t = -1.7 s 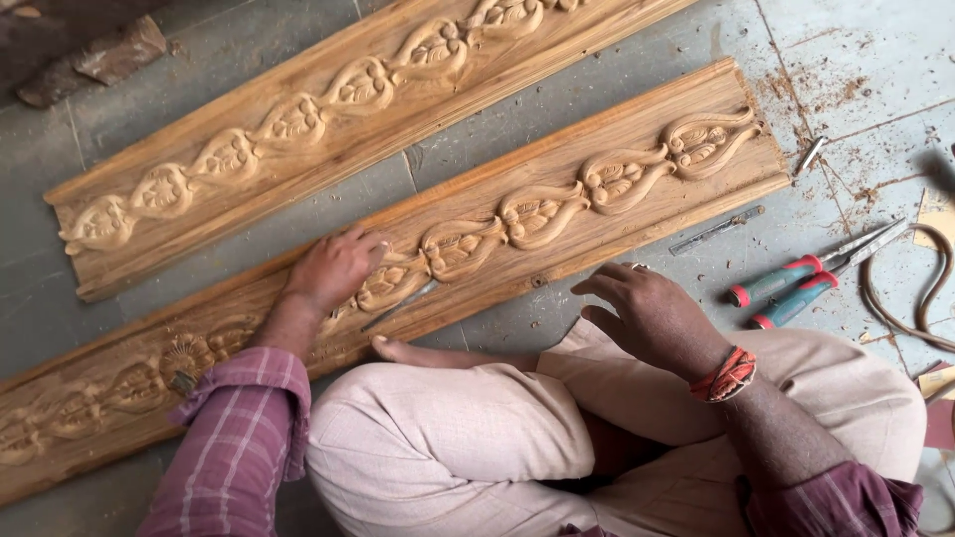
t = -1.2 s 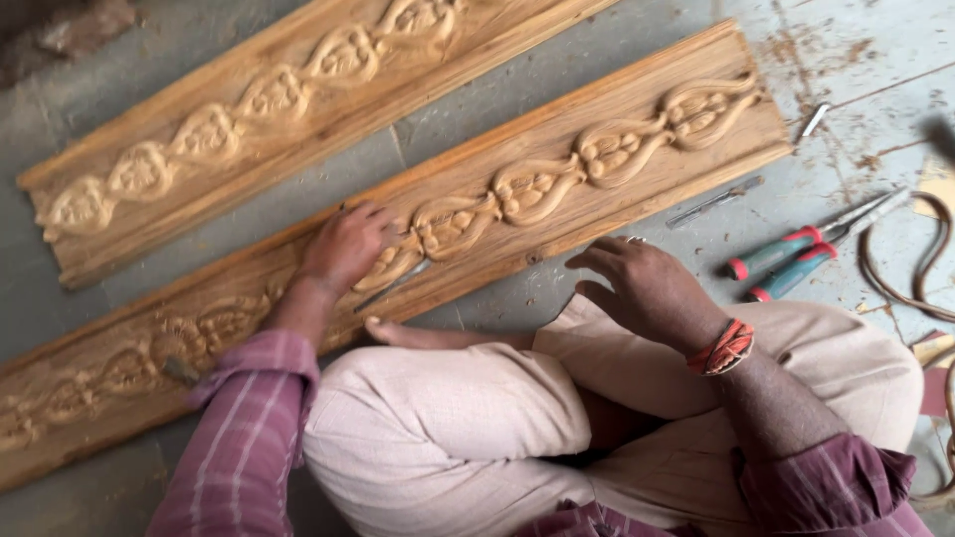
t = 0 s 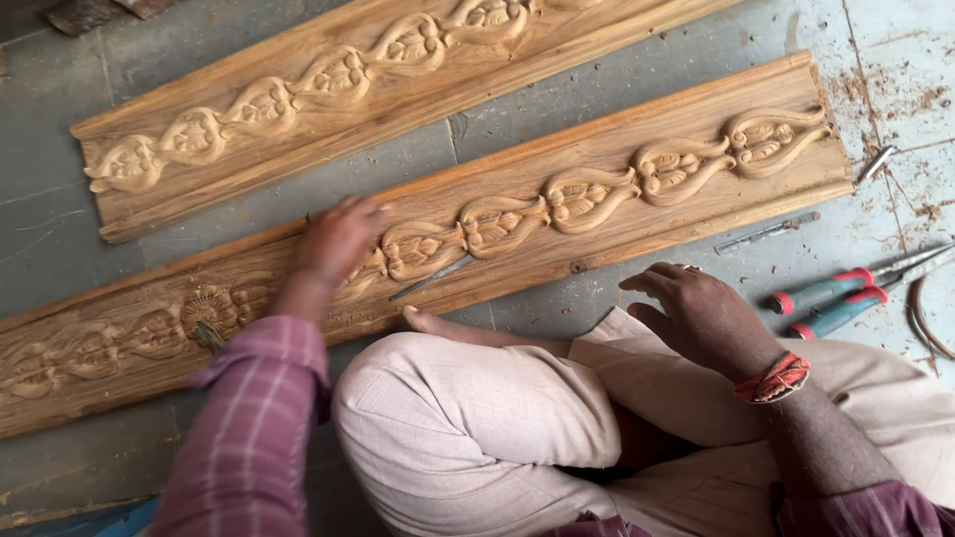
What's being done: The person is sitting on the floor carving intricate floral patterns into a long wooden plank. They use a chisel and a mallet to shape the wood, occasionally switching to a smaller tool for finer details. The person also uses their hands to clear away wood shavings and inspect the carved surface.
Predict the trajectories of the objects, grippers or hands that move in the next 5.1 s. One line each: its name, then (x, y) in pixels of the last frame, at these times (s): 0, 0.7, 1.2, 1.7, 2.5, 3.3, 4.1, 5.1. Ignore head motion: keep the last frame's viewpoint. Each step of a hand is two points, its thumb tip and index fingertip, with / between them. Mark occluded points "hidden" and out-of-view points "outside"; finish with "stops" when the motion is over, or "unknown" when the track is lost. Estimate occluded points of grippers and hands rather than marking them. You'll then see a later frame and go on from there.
small folded sandpaper piece: (384, 209) (453, 192) (392, 218) (312, 251) (332, 254) (344, 230) (363, 242) (366, 241)
thin dark metal carving chisel: (308, 250) (308, 250) (286, 272) (303, 273) hidden (281, 273) stops
left hand: (380, 221)/(379, 208) (454, 195)/(460, 195) (392, 226)/(392, 227) (295, 247)/(320, 245) (320, 257)/(333, 252) (345, 235)/(341, 228) (364, 248)/(357, 248) (341, 245)/(335, 256)
right hand: (632, 310)/(629, 287) (623, 314)/(619, 292) (623, 318)/(618, 293) (617, 318)/(612, 294) (620, 317)/(616, 296) (619, 318)/(616, 298) stops

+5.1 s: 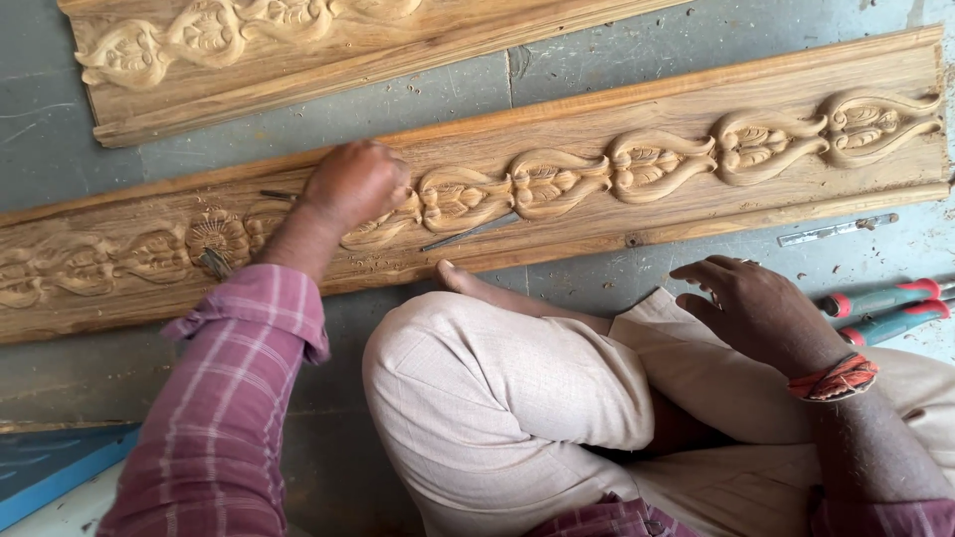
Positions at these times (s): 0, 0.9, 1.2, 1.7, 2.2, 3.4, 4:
small folded sandpaper piece: (404, 176) (492, 129) (393, 150) (635, 118) (492, 133) (765, 97) (665, 106)
left hand: (375, 176)/(369, 189) (481, 130)/(479, 136) (386, 155)/(376, 153) (614, 111)/(615, 114) (485, 139)/(478, 136) (751, 90)/(753, 91) (667, 97)/(659, 100)
right hand: (683, 303)/(680, 277) (699, 300)/(698, 276) (703, 308)/(699, 281) (706, 315)/(704, 289) (718, 317)/(719, 284) (754, 337)/(759, 312) (790, 331)/(785, 316)

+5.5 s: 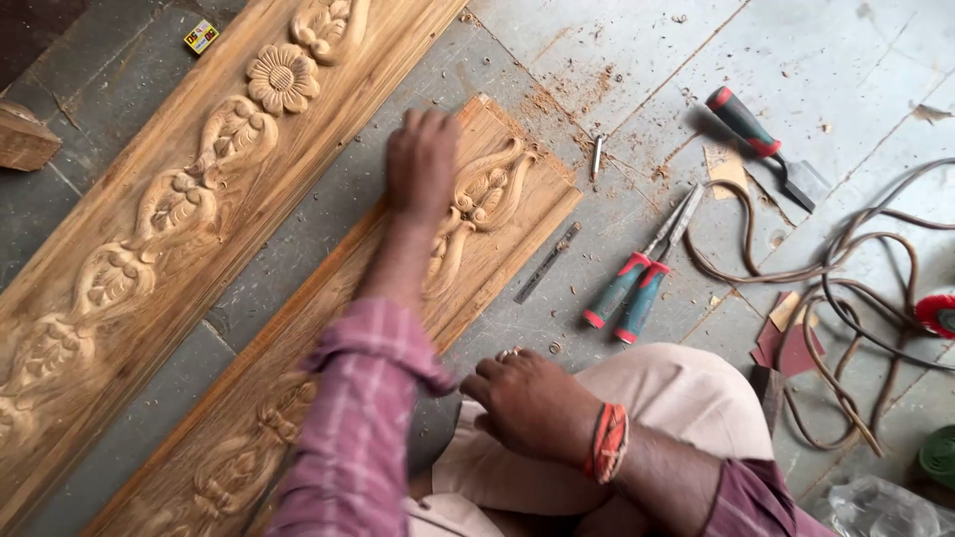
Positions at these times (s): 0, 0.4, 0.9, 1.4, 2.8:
small folded sandpaper piece: (452, 122) (241, 368) (344, 479) (383, 376) (391, 365)
left hand: (446, 132)/(450, 135) (227, 389)/(228, 385) (345, 483)/(330, 466) (180, 451)/(141, 429) (184, 464)/(152, 441)
right hand: (480, 427)/(468, 395) (472, 437)/(460, 404) (353, 498)/(347, 468) (398, 372)/(386, 359) (431, 398)/(397, 361)

